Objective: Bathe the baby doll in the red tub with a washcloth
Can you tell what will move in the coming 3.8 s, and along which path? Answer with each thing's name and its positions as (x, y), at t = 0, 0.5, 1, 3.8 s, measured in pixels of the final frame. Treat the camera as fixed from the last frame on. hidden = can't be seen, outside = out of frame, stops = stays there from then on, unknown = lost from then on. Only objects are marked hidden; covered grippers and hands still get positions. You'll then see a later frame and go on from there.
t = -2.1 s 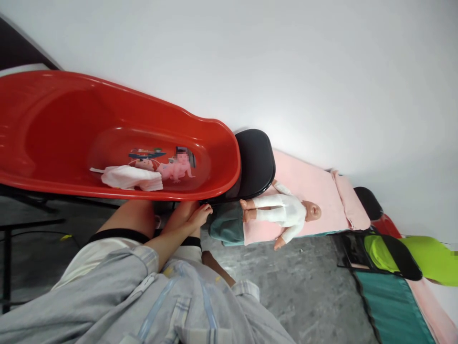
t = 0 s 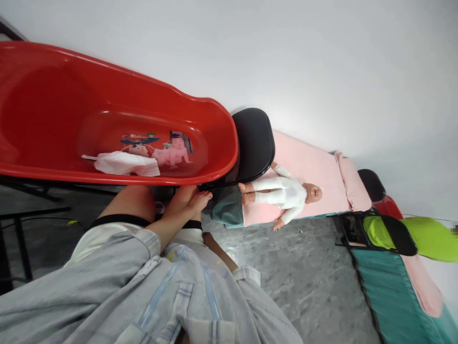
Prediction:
baby doll in white: (285, 194) (285, 194) (285, 194) (226, 129)

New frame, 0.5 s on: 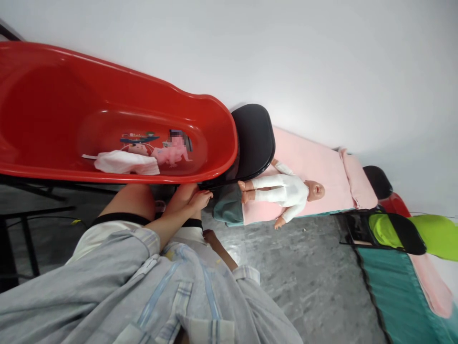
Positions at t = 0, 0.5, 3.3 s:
baby doll in white: (287, 191) (287, 191) (223, 126)

